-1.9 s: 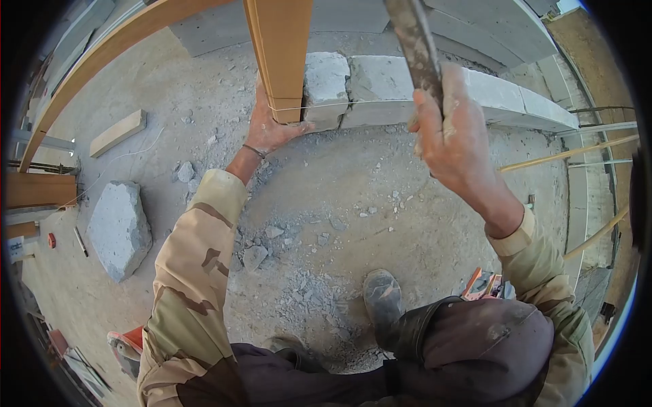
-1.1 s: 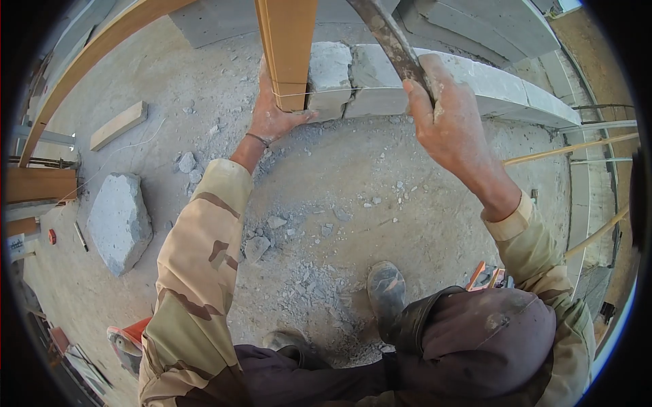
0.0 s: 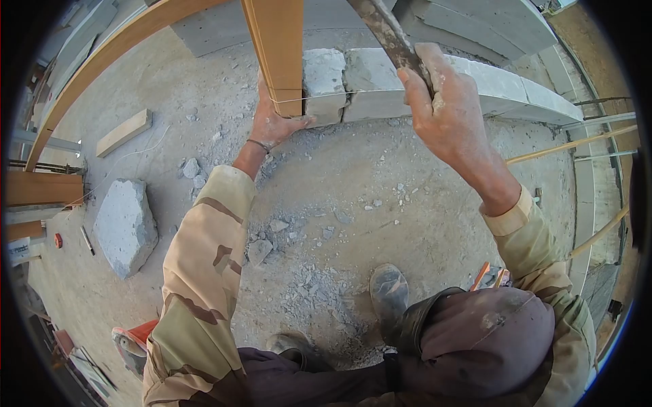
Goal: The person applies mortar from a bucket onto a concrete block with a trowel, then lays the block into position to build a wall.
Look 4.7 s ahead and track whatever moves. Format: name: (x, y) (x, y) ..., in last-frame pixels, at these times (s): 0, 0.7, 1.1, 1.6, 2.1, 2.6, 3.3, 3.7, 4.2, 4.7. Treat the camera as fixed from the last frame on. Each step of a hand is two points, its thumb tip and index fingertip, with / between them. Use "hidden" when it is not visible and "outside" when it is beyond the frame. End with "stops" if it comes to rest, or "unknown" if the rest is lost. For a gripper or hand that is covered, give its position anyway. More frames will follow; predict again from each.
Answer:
metal hatchet: (379, 22) (349, 75) (347, 69) (351, 83) (352, 74) (346, 74) (390, 192) (383, 198) (386, 199) (389, 185)
left hand: (313, 124)/(277, 70) (313, 122)/(283, 80) (313, 120)/(283, 78) (314, 119)/(284, 78) (314, 125)/(285, 75) (313, 125)/(281, 75) (301, 106)/(243, 69) (301, 105)/(246, 65) (304, 107)/(252, 63) (312, 113)/(272, 67)
right hand: (404, 77)/(410, 67) (390, 119)/(396, 113) (384, 104)/(394, 101) (389, 127)/(398, 121) (391, 112)/(399, 107) (387, 117)/(395, 111) (403, 235)/(408, 224) (403, 237)/(407, 229) (406, 234)/(409, 232) (414, 224)/(414, 213)

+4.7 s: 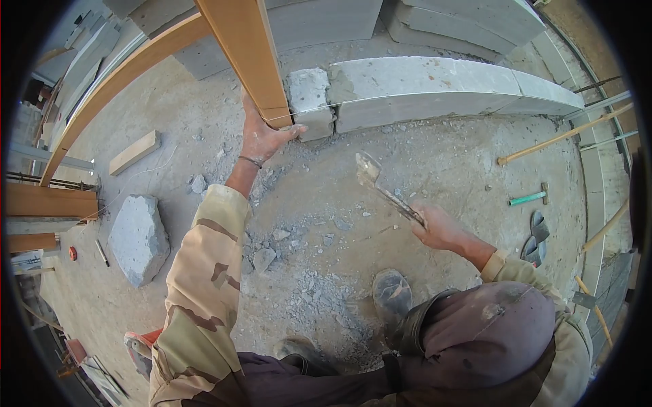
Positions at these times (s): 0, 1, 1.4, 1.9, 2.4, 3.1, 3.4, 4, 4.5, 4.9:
metal hatchet: (384, 190) (349, 145) (349, 139) (354, 141) (347, 144) (349, 144) (346, 169) (357, 20) (319, 58) (318, 77)
left hand: (303, 127)/(263, 87) (306, 138)/(281, 113) (310, 136)/(284, 113) (310, 137)/(287, 114) (309, 136)/(288, 124) (309, 137)/(285, 116) (295, 147)/(278, 121) (286, 141)/(314, 147) (300, 141)/(313, 139) (303, 142)/(313, 138)
right hand: (410, 227)/(411, 216) (388, 150)/(398, 139) (390, 145)/(400, 136) (392, 145)/(402, 134) (383, 148)/(392, 137) (383, 151)/(393, 144) (381, 186)/(390, 183) (385, 71)/(394, 77) (347, 106)/(360, 112) (347, 128)/(361, 132)

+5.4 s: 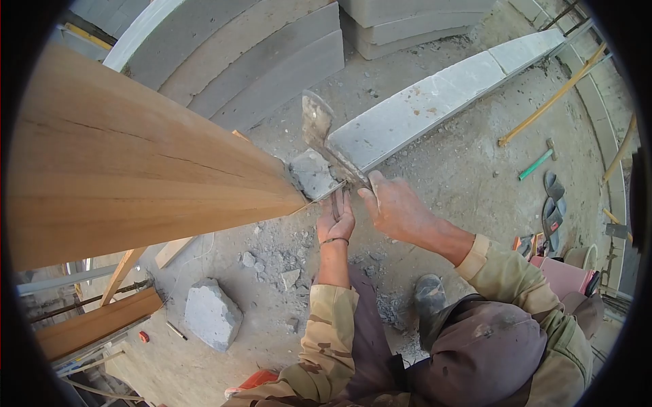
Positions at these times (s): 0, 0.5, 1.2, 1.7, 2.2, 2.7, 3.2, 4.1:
metal hatchet: (328, 148) (340, 151) (390, 143) (361, 134) (353, 158) (367, 133) (350, 160) (354, 164)
right hand: (364, 196)/(376, 193) (368, 190)/(379, 194) (394, 218)/(374, 194) (389, 172)/(389, 169) (382, 187)/(385, 187) (387, 167)/(386, 168) (381, 181)/(386, 185) (383, 208)/(391, 203)

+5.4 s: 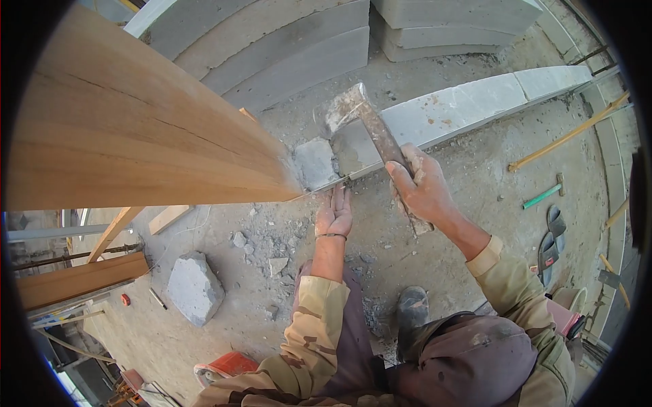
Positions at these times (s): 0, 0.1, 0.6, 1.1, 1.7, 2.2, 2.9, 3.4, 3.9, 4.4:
metal hatchet: (373, 128) (353, 150) (351, 161) (356, 174) (385, 154) (450, 214) (352, 179) (341, 179) (338, 174) (424, 235)
left hand: (318, 193)/(327, 187) (318, 193)/(327, 187) (313, 189)/(327, 187) (314, 188)/(327, 186) (310, 188)/(329, 185) (312, 188)/(332, 183) (312, 186)/(337, 181) (314, 185)/(338, 176) (312, 186)/(338, 178) (275, 275)/(258, 251)
right hand: (384, 171)/(391, 175) (377, 178)/(385, 180) (379, 196)/(386, 194) (373, 210)/(372, 214) (418, 215)/(422, 201) (455, 247)/(452, 249) (381, 232)/(385, 226) (369, 223)/(381, 220) (363, 214)/(375, 210) (447, 252)/(455, 238)

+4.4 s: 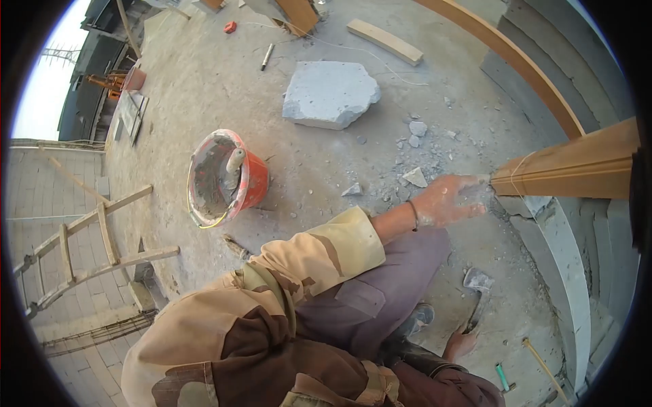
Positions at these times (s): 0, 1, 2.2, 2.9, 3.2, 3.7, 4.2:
masonry trowel with pale handle: (232, 173) (466, 148) (537, 249) (547, 266) (554, 256) (565, 258) (561, 244)
left hand: (480, 204)/(478, 173) (315, 133)/(335, 146) (405, 165)/(404, 133) (402, 165)/(405, 137) (402, 165)/(404, 138) (404, 165)/(404, 137) (403, 151)/(401, 127)
right hand: (468, 323)/(481, 323) (286, 290)/(314, 264) (531, 280)/(529, 285) (544, 307)/(553, 299) (559, 293)/(566, 280) (565, 294)/(574, 282) (548, 281)/(549, 281)

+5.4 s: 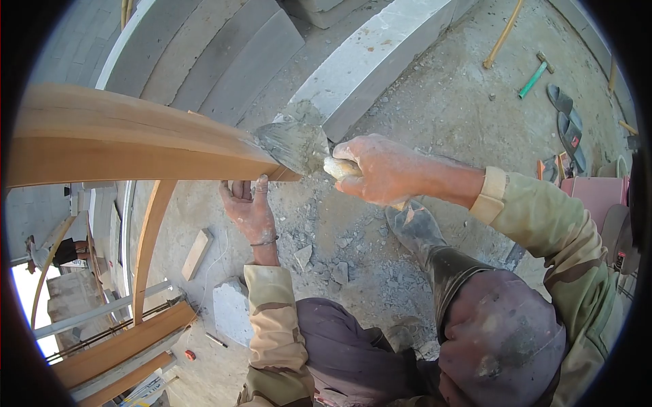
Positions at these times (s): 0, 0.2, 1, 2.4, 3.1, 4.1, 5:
masonry trowel with pale handle: (309, 153) (324, 121) (378, 154) (366, 112) (371, 122) (367, 138) hidden
left hand: (265, 178)/(228, 170) (270, 179)/(224, 173) (304, 183)/(284, 157) (246, 143)/(262, 136) (226, 169)/(244, 148) (219, 181)/(244, 162) unknown
right hand: (342, 179)/(341, 159) (363, 155)/(369, 152) (409, 170)/(408, 157) (399, 120)/(398, 110) (402, 130)/(401, 122) (402, 145)/(395, 132) unknown

